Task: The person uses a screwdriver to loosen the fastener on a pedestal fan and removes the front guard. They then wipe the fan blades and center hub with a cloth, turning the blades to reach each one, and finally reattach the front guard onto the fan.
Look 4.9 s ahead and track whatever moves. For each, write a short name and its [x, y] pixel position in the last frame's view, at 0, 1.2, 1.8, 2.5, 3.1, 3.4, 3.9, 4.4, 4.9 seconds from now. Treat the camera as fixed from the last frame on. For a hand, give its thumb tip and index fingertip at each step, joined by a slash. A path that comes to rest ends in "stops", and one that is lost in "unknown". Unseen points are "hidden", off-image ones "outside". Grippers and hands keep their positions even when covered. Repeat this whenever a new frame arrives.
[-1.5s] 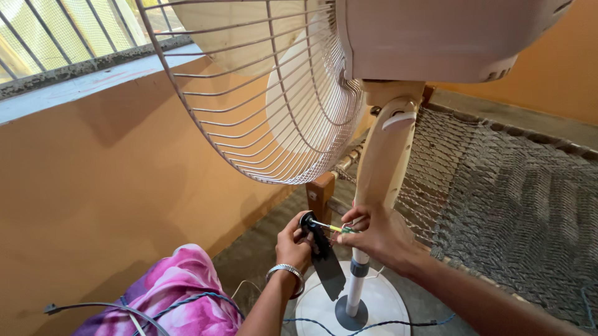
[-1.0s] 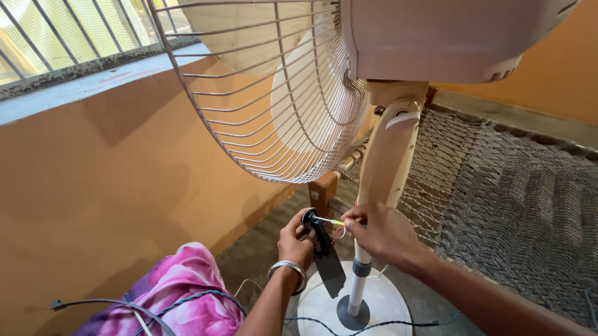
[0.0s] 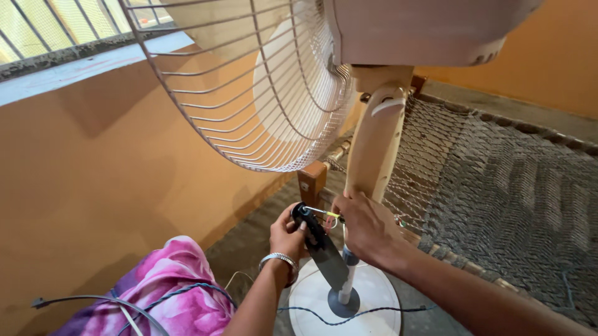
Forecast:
green and yellow screwdriver: [333, 215] [324, 194] [318, 196] [315, 199] [315, 209] [316, 203] [307, 228] [298, 265] outside
black plastic switch cover panel: [323, 250] [324, 250] [326, 251] [325, 250] [328, 254] [311, 251] [284, 264] [265, 279] [228, 301]
small wired switch block: hidden hidden hidden hidden [319, 240] [317, 231] [307, 236] [334, 238] [334, 238]
left hand: [307, 222]/[302, 201] [315, 231]/[315, 205] [317, 230]/[319, 204] [313, 226]/[308, 205] [317, 241]/[309, 210] [310, 240]/[300, 212] [284, 251]/[269, 229] [264, 256]/[250, 238] [209, 274]/[208, 254]
right hand: [349, 221]/[336, 217] [317, 209]/[323, 199] [317, 211]/[326, 205] [317, 222]/[320, 219] [316, 230]/[319, 231] [317, 225]/[320, 224] [315, 245]/[318, 242] [296, 290]/[301, 290] outside

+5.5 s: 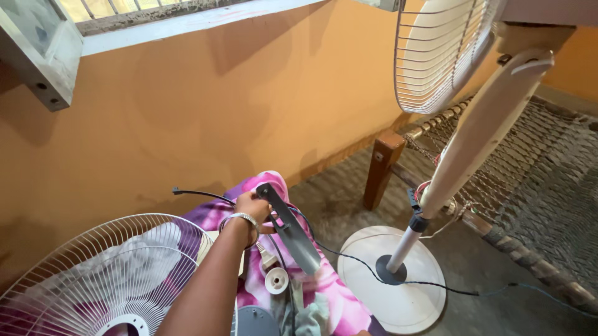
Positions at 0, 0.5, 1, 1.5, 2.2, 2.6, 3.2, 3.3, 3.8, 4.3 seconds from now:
green and yellow screwdriver: [344, 302] [345, 293] [290, 246] [300, 243] [294, 255] [303, 253] [376, 207] [408, 193] [503, 207] [463, 211]
black plastic switch cover panel: [291, 230] [261, 220] [236, 202] [235, 204] [254, 246] [263, 255] [263, 255] [263, 255] [263, 255] hidden
left hand: [269, 205]/[273, 194] [238, 203]/[237, 199] [206, 199]/[206, 198] [211, 197]/[211, 197] [252, 223]/[236, 217] [252, 225]/[241, 211] [340, 177]/[332, 172] [368, 167]/[357, 161] [457, 160]/[429, 148] [412, 199]/[395, 194]
right hand: outside [352, 311]/[352, 315] [294, 265]/[291, 257] [298, 255]/[294, 250] [284, 267]/[285, 272] [298, 266]/[299, 271] [379, 223]/[376, 222] [407, 209]/[405, 212] [499, 204]/[512, 222] [467, 223]/[470, 230]

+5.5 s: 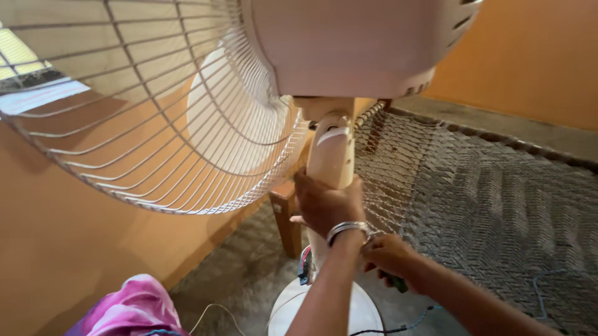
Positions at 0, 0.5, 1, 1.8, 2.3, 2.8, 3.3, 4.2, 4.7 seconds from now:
green and yellow screwdriver: [381, 266] [373, 256] [354, 259] [347, 272] [348, 272] [365, 244] [369, 201] [360, 185] [346, 184]
left hand: [360, 179]/[304, 171] [352, 191]/[317, 173] [350, 196]/[319, 177] [352, 196]/[320, 176] [353, 197]/[322, 176] [357, 196]/[317, 170] [340, 173]/[310, 142] [345, 179]/[311, 149] [332, 180]/[297, 148]
right hand: [365, 257]/[366, 263] [365, 268]/[375, 275] [339, 261]/[339, 270] [336, 265]/[329, 282] [336, 262]/[330, 280] [359, 252]/[357, 252] [377, 223]/[374, 196] [364, 204]/[377, 187] [350, 195]/[364, 182]

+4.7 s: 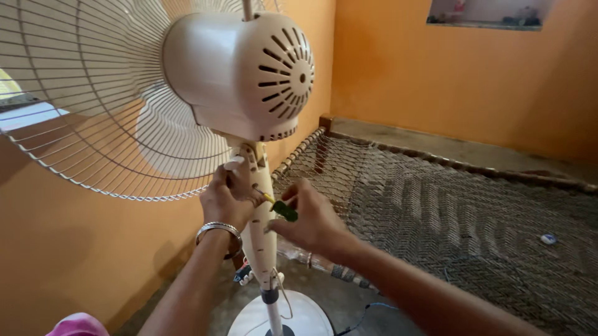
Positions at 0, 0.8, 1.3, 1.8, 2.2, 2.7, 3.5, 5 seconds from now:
green and yellow screwdriver: [271, 200] [265, 199] [266, 198] [271, 199] [275, 201] [273, 206] [280, 195] [279, 179]
left hand: [265, 198]/[232, 173] [258, 200]/[229, 169] [260, 199]/[229, 172] [264, 200]/[233, 176] [265, 199]/[234, 177] [266, 194]/[236, 172] [273, 198]/[241, 172] [127, 85]/[24, 86]
right hand: [274, 208]/[287, 197] [266, 212]/[286, 210] [277, 200]/[275, 216] [280, 209]/[286, 198] [279, 209]/[285, 218] [271, 210]/[280, 228] [288, 203]/[296, 207] [256, 169]/[265, 179]

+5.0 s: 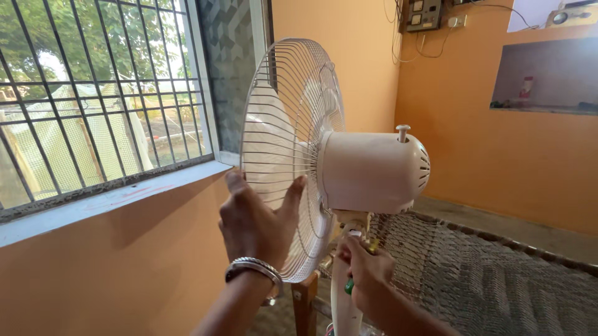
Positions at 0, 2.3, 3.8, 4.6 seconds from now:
green and yellow screwdriver: [366, 250] outside hidden hidden
left hand: [303, 179]/[242, 176] [355, 214]/[331, 191] [338, 231]/[274, 152] [337, 231]/[272, 152]
right hand: [347, 239]/[352, 248] outside [354, 228]/[357, 240] [355, 231]/[370, 247]

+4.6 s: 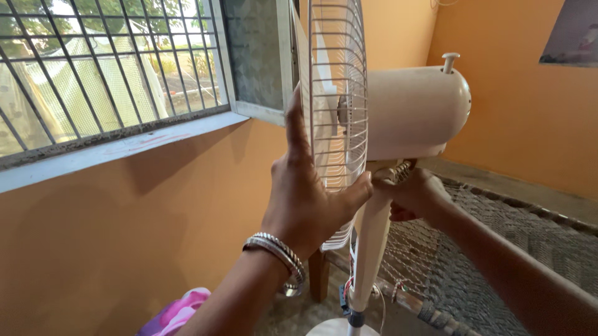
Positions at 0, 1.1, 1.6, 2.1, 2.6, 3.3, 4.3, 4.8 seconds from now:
left hand: [368, 178]/[296, 81] [348, 181]/[299, 105] [344, 186]/[300, 117] [342, 188]/[299, 122] [341, 192]/[298, 128] [343, 197]/[297, 138] [395, 171]/[339, 131] [364, 189]/[312, 150]
right hand: [378, 186]/[393, 203] [378, 193]/[388, 194] [375, 177]/[366, 185] [380, 185]/[389, 205] [376, 188]/[381, 200] [365, 187]/[369, 203] [410, 132]/[433, 124] [390, 119]/[423, 108]

